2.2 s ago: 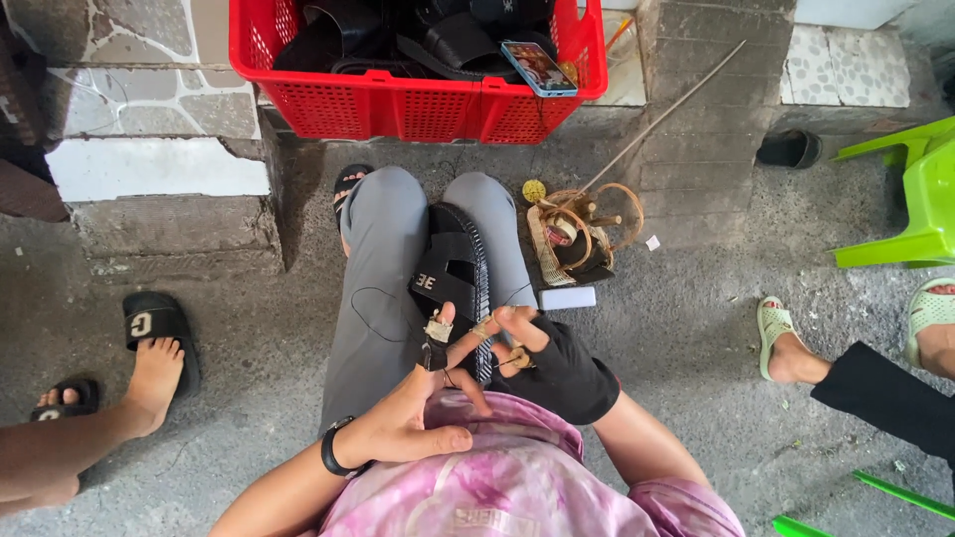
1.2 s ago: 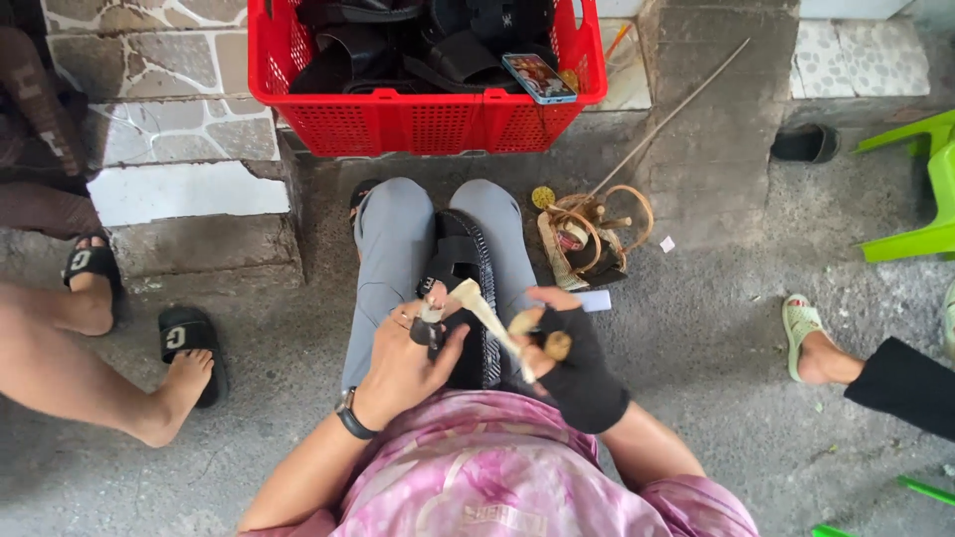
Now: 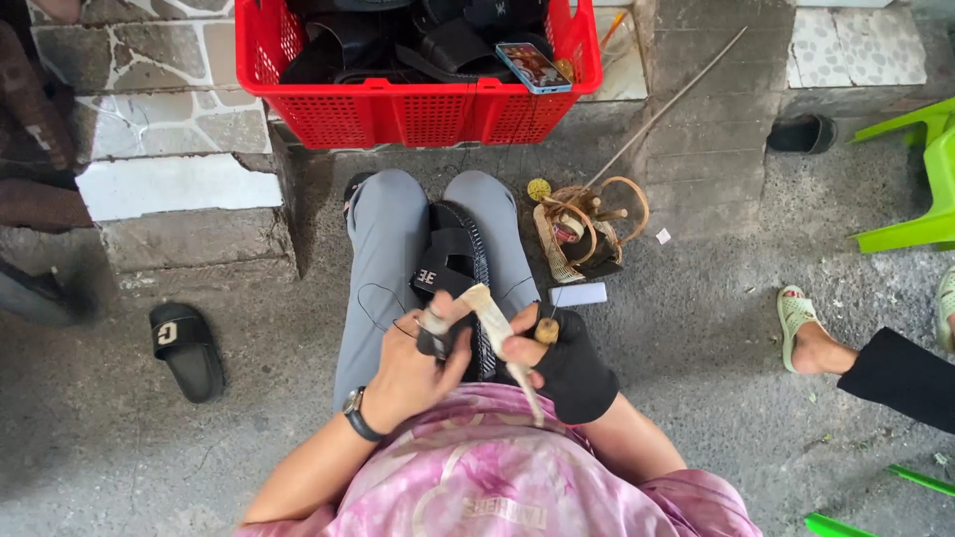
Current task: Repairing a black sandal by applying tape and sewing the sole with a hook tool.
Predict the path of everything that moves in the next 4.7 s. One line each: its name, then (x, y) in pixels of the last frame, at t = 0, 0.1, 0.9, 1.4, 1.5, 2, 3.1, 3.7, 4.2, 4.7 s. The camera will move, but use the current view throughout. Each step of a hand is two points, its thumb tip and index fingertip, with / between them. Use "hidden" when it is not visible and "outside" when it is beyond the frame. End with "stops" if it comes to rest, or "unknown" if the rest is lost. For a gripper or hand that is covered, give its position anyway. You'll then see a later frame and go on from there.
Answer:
strip of cream masking tape: (497, 325) (499, 327) (479, 409) (475, 314) (450, 279) (444, 278) (440, 289) (461, 296) (492, 312) (559, 303)
wooden-handled hook tool: (548, 328) (549, 324) (572, 335) (568, 353) (549, 377) (522, 320) (555, 322) hidden hidden (663, 294)
left hand: (473, 339)/(464, 307) (468, 335)/(469, 323) (403, 449)/(427, 370) (456, 314)/(425, 255) (462, 311)/(416, 240) (434, 329)/(431, 251) (384, 325)/(385, 250) (354, 320)/(379, 251) (362, 326)/(394, 246) (437, 375)/(449, 362)
right hand: (499, 350)/(505, 336) (507, 346)/(510, 333) (575, 300)/(536, 274) (522, 340)/(524, 319) (508, 352)/(508, 333) (472, 330)/(505, 284) (499, 311)/(505, 307) (486, 319)/(489, 311) (573, 291)/(576, 292) (703, 274)/(688, 285)

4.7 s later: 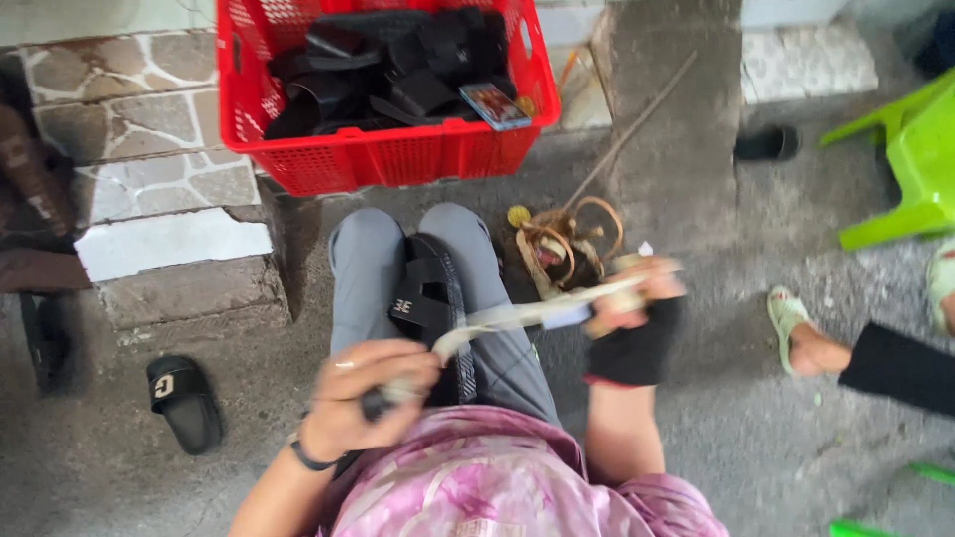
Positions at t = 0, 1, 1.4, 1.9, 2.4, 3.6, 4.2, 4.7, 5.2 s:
strip of cream masking tape: (522, 313) (634, 299) (622, 354) (604, 344) (615, 324) (569, 321) (580, 306) (517, 323) (529, 326)
wooden-handled hook tool: (627, 298) (688, 315) (664, 352) (646, 348) (687, 344) (592, 337) (644, 297) (602, 323) (645, 308)
left hand: (406, 389)/(417, 375) (367, 315)/(376, 329) (309, 363)/(326, 368) (155, 412)/(115, 404) (531, 299)/(540, 276) (545, 277)/(551, 259) (555, 315)/(560, 267) (505, 337)/(508, 334) (494, 331)/(509, 353)
right hand: (661, 275)/(649, 287) (665, 310)/(669, 310) (648, 353)/(648, 349) (624, 341)/(634, 344) (662, 343)/(660, 338) (585, 340)/(584, 332) (615, 304)/(613, 296) (567, 328)/(566, 288) (618, 292)/(607, 291)

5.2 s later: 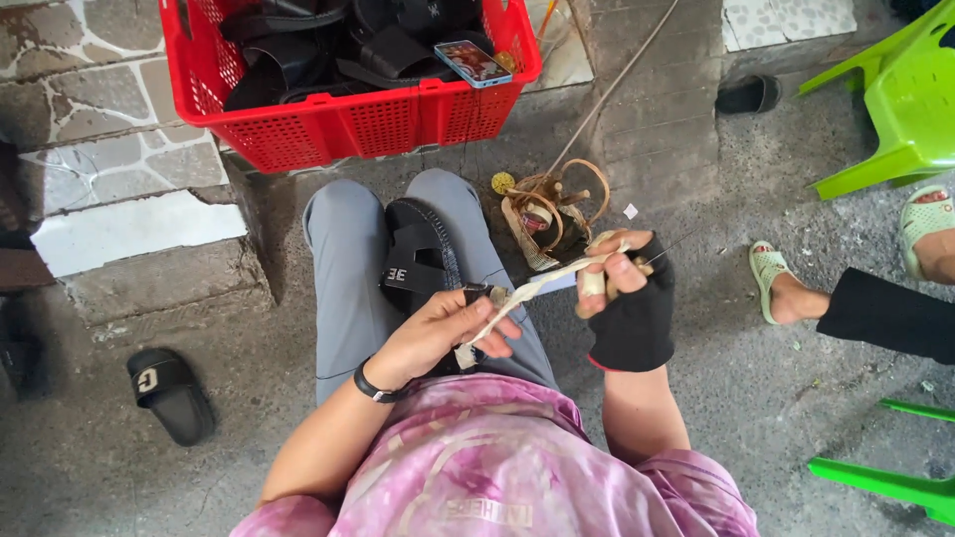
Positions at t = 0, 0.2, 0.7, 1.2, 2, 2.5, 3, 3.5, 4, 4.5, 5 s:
strip of cream masking tape: (522, 294) (544, 295) (551, 295) (586, 282) (456, 290) (480, 254) (489, 283) (513, 286) (522, 282) (559, 286) (510, 305)
wooden-handled hook tool: (640, 267) (659, 264) (658, 249) (698, 250) (563, 371) (544, 258) (559, 241) (576, 233) (620, 238) (663, 246) (553, 291)
left hand: (486, 301)/(503, 322) (495, 324)/(507, 318) (501, 349)/(493, 328) (481, 349)/(478, 336) (455, 265)/(461, 242) (453, 256)/(451, 241) (479, 306)/(468, 285) (506, 346)/(498, 326) (492, 322)/(486, 314) (495, 348)/(491, 334) (482, 324)/(462, 236)
right hand: (612, 252)/(600, 253) (639, 242)/(625, 241) (649, 231)/(643, 233) (706, 222)/(702, 233) (528, 393)/(521, 382) (512, 272)/(501, 249) (525, 229)/(526, 235) (542, 219)/(550, 221) (591, 212)/(602, 217) (658, 213)/(669, 224) (510, 292)/(511, 278)

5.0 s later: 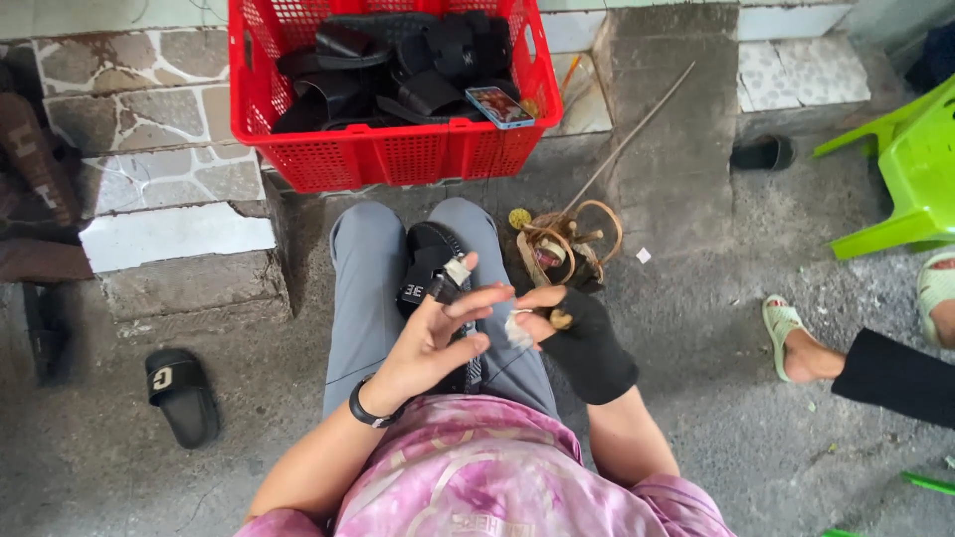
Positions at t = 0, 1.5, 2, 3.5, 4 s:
strip of cream masking tape: (518, 328) (491, 304) (497, 310) (490, 293) (469, 309)
wooden-handled hook tool: (560, 318) (557, 347) (569, 326) (588, 308) (555, 320)
left hand: (490, 343)/(478, 259) (515, 274)/(514, 264) (511, 314)/(512, 316) (478, 292)/(484, 291) (491, 297)/(487, 294)
right hand: (518, 316)/(520, 303) (530, 346)/(526, 346) (554, 310)/(553, 300) (565, 292)/(562, 290) (529, 312)/(527, 293)

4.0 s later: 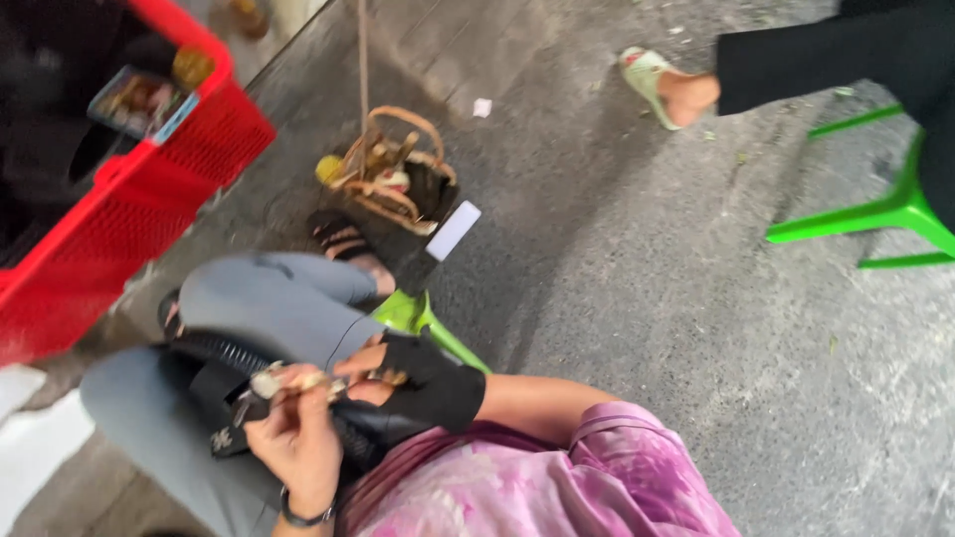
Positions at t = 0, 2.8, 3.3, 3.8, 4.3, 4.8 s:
strip of cream masking tape: (319, 385) (476, 274) stops
roll of masking tape: (391, 183) hidden hidden hidden hidden (432, 186)
left hand: (316, 383)/(311, 381) (138, 385)/(143, 382) (140, 355)/(135, 354) (158, 321)/(156, 318) (109, 339)/(123, 354) (115, 352)/(134, 363)
right hand: (350, 401)/(334, 378) (411, 207)/(418, 188) (371, 177)/(394, 157) (278, 193)/(232, 170) (377, 190)/(383, 162) (448, 204)/(441, 194)

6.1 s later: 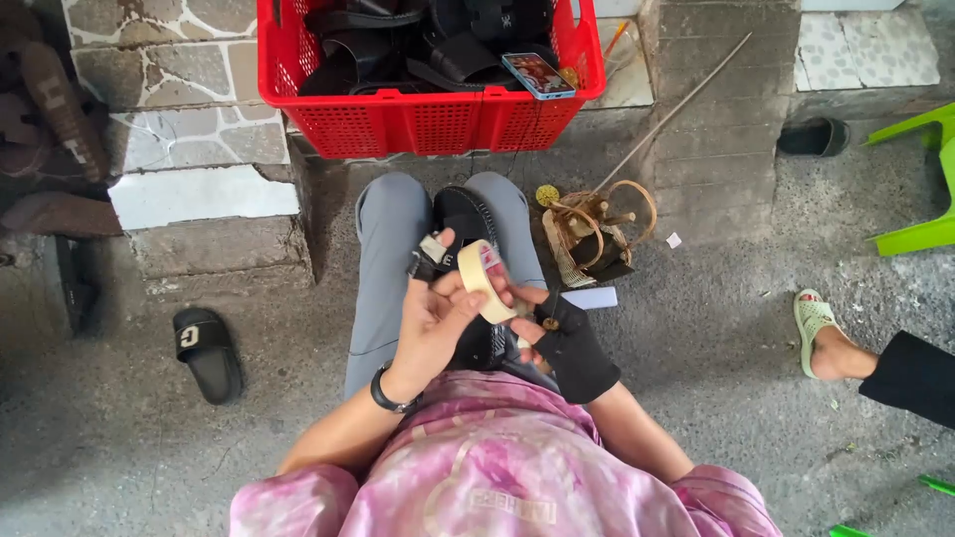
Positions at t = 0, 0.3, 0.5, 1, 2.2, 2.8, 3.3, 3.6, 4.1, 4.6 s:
roll of masking tape: (488, 280) (486, 287) (506, 277) (506, 310) (535, 293) (514, 311) (471, 260) (457, 279) (488, 300) (506, 318)
wooden-handled hook tool: (548, 324) (544, 326) (541, 343) (545, 348) (556, 351) (552, 327) (545, 327) (538, 322) (539, 357) (545, 377)
left hand: (483, 295)/(451, 235) (452, 263)/(458, 233) (482, 288)/(475, 263) (486, 297)/(476, 276) (522, 334)/(526, 305) (508, 337)/(498, 266) (407, 271)/(424, 221) (445, 281)/(437, 231) (504, 347)/(504, 303) (504, 364)/(493, 295)
right hand: (516, 319)/(513, 296) (509, 323)/(511, 311) (534, 308)/(525, 304) (535, 311)/(525, 292) (554, 297)/(541, 296) (538, 331)/(530, 295) (536, 331)/(538, 294) (534, 339)/(537, 296) (539, 345)/(524, 308) (539, 356)/(511, 327)

